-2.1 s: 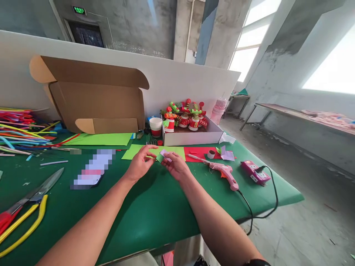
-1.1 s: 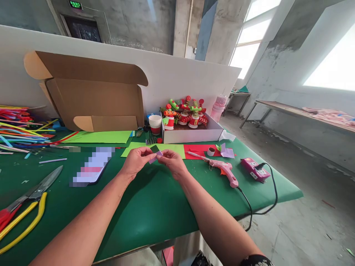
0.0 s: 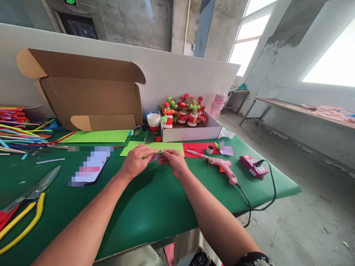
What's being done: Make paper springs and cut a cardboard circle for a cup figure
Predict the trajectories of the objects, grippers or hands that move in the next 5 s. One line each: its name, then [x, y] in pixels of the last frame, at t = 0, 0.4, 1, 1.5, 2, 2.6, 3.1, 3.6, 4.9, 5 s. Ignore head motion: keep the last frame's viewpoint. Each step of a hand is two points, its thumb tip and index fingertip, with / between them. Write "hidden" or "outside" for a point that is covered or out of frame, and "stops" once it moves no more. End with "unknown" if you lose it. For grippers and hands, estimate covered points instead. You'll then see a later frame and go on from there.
purple and green folded paper spring: [156, 157] [157, 155] [157, 153] [153, 161] [154, 148] [154, 150] [156, 150] [154, 151] [158, 155] [160, 162]
left hand: [155, 153]/[160, 153] [154, 154]/[161, 152] [159, 152]/[154, 159] [157, 156]/[149, 162] [158, 151]/[154, 153] [157, 154]/[152, 157] [160, 155]/[154, 157] [158, 153]/[154, 153] [162, 160]/[158, 158] [164, 166]/[159, 164]
right hand: [157, 149]/[159, 153] [158, 147]/[160, 152] [155, 150]/[158, 150] [153, 159]/[157, 159] [156, 152]/[160, 153] [154, 153]/[158, 156] [155, 152]/[159, 154] [153, 153]/[158, 156] [186, 162]/[185, 161] [215, 166]/[213, 164]

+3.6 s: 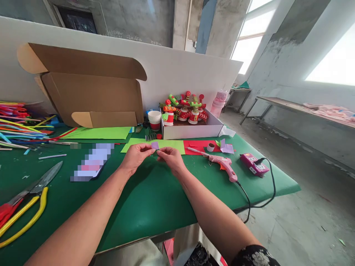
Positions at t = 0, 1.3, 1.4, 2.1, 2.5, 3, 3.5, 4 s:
purple and green folded paper spring: [155, 148] [159, 152] [161, 158] [155, 162] [162, 166] stops
pink hot glue gun: [224, 164] [224, 164] [221, 161] [225, 155] [204, 167] [192, 172] [188, 173] [187, 172]
left hand: [159, 150]/[155, 150] [163, 157]/[159, 155] [165, 163]/[160, 160] [161, 166]/[156, 164] [166, 172]/[162, 170] stops
right hand: [154, 150]/[159, 153] [187, 159]/[185, 158] [216, 164]/[214, 162] [227, 166]/[221, 163] [199, 187]/[198, 181] [190, 190]/[188, 182] [184, 188]/[183, 181] [184, 186]/[182, 176]

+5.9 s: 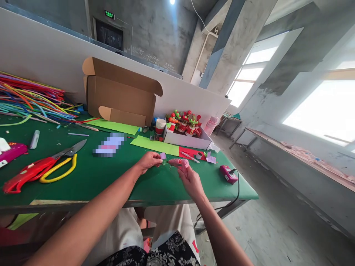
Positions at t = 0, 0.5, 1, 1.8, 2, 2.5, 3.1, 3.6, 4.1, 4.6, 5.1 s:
purple and green folded paper spring: [163, 157] [161, 153] [167, 138] [159, 146] [159, 147] [160, 147] [160, 146] [161, 149] stops
pink hot glue gun: [182, 164] [201, 164] [206, 165] stops
left hand: [164, 162]/[162, 161] [164, 157]/[160, 156] [167, 142]/[165, 141] [159, 148]/[158, 149] [160, 149]/[158, 150] [162, 149]/[161, 149] [163, 147]/[161, 148] [159, 148]/[163, 150] [161, 148]/[161, 150] [160, 149]/[165, 151] [159, 148]/[165, 149]
right hand: [179, 169]/[179, 170] [194, 168]/[197, 173] [202, 160]/[206, 168] [162, 145]/[161, 151] [159, 147]/[160, 152] [159, 146]/[160, 152] [159, 147]/[160, 152] [161, 148]/[164, 152] [161, 149]/[163, 152] [162, 150]/[163, 152] [164, 146]/[163, 150]

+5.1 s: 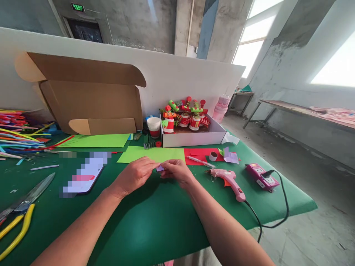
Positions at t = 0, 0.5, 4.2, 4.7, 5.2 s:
purple and green folded paper spring: [160, 168] [156, 163] [163, 160] [162, 160] [166, 158]
left hand: [152, 167]/[163, 165] [158, 161]/[153, 170] unknown
right hand: [158, 162]/[159, 167] [157, 160]/[157, 163] [165, 162]/[164, 158] [165, 162]/[165, 159] [167, 156]/[168, 156]

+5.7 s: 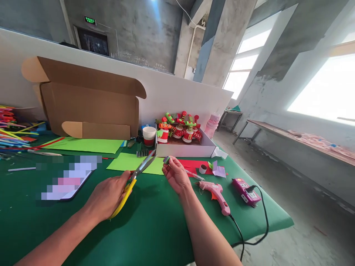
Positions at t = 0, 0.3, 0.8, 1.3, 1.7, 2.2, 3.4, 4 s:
scissors with yellow and red handles: [134, 176] [142, 179] [143, 179] [143, 178] [143, 179] [143, 179] [119, 203] [118, 221]
left hand: [132, 184]/[132, 183] [134, 186]/[138, 183] [135, 188]/[138, 184] [134, 188]/[137, 185] [133, 188]/[138, 186] [134, 188]/[138, 186] [110, 205]/[111, 207] [124, 212]/[126, 219]

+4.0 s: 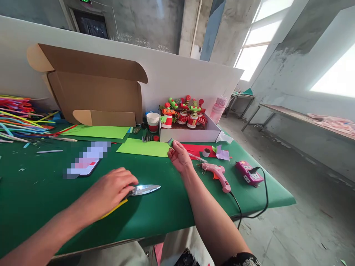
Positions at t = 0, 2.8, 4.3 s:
purple and green folded paper spring: [171, 142] [163, 148] [148, 153]
scissors with yellow and red handles: [129, 192] [54, 157] [42, 167]
left hand: [132, 185]/[135, 191] [80, 159]/[85, 159] [148, 150]/[148, 156]
right hand: [171, 140]/[174, 141] [164, 146]/[166, 147] [146, 156]/[148, 151]

